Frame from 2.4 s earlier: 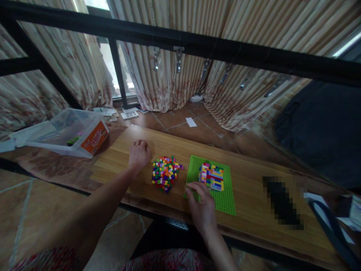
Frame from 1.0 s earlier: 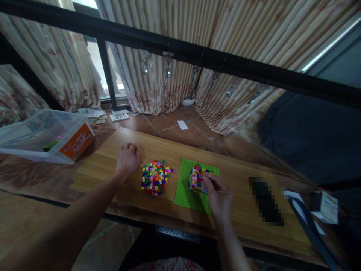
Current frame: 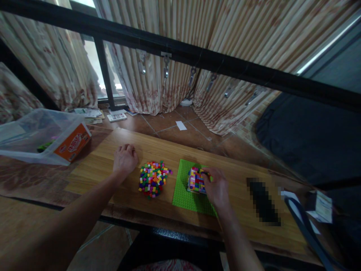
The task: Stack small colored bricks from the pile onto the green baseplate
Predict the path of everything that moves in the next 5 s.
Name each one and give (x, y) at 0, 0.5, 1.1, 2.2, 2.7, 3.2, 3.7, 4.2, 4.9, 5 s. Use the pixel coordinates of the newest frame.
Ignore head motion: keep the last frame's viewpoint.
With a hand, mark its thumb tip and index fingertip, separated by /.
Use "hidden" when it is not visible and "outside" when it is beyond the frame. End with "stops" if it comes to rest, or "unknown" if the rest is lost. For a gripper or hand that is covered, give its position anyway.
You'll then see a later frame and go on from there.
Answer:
small toy brick: hidden hidden hidden hidden hidden hidden hidden (165, 178) (192, 171) (205, 174)
right hand: (205, 173)/(201, 171) (208, 171)/(206, 168) (203, 169)/(201, 170) (184, 185)/(179, 184) (166, 185)/(161, 182) (169, 186)/(164, 184) (170, 182)/(165, 184) (167, 181)/(162, 180) (195, 178)/(191, 173) (206, 176)/(203, 173)

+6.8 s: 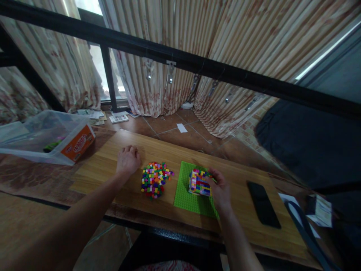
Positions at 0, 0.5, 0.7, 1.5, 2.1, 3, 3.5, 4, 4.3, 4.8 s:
small toy brick: hidden hidden hidden (171, 180) (200, 174) (202, 172) (202, 172) hidden hidden hidden
right hand: (206, 176)/(208, 171) (174, 181)/(169, 181) (171, 182)/(167, 181) (174, 181)/(169, 184) (202, 173)/(199, 175) (201, 172)/(202, 170) (200, 172)/(201, 171) (203, 172)/(203, 170) (178, 174)/(175, 176) (176, 175)/(173, 175)

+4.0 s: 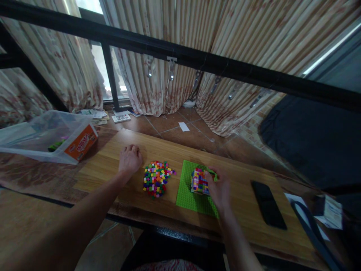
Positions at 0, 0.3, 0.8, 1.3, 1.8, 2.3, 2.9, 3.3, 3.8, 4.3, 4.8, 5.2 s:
small toy brick: hidden hidden (175, 171) (186, 170) (199, 170) (201, 171) (202, 170) (202, 170) (202, 170) (201, 169) hidden hidden
right hand: (206, 171)/(206, 168) (180, 173)/(177, 175) (178, 174)/(175, 173) (189, 172)/(183, 172) (202, 171)/(199, 170) (203, 171)/(202, 169) (203, 170)/(201, 169) (203, 171)/(201, 170) (204, 171)/(200, 170) (202, 170)/(200, 170) (193, 174)/(190, 172) (167, 190)/(162, 190)

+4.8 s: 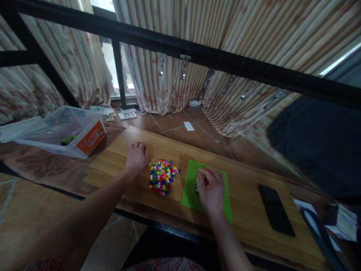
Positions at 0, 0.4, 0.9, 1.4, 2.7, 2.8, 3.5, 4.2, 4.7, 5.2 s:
small yellow toy brick: hidden hidden (171, 183) (202, 171) (205, 170) (205, 170) (204, 170) hidden hidden hidden
small toy brick: hidden hidden hidden hidden hidden hidden hidden hidden (169, 179) (199, 172)
right hand: (199, 174)/(196, 172) (172, 189)/(167, 188) (173, 186)/(168, 188) (205, 173)/(198, 172) (207, 169)/(205, 169) unknown

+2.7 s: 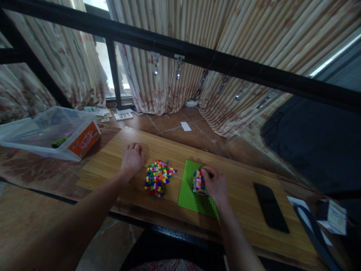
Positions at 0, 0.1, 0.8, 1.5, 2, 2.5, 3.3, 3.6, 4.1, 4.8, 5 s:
small toy brick: hidden hidden hidden hidden (166, 180) (196, 172) (199, 170) (199, 170) hidden hidden hidden
left hand: (141, 151)/(142, 149) (141, 151)/(142, 149) (141, 151)/(143, 150) (141, 151)/(143, 150) (141, 151)/(143, 150) (141, 151)/(142, 149) (141, 151)/(142, 150) (141, 151)/(143, 150) (141, 150)/(142, 148) (138, 148)/(138, 148) (138, 167)/(136, 164)

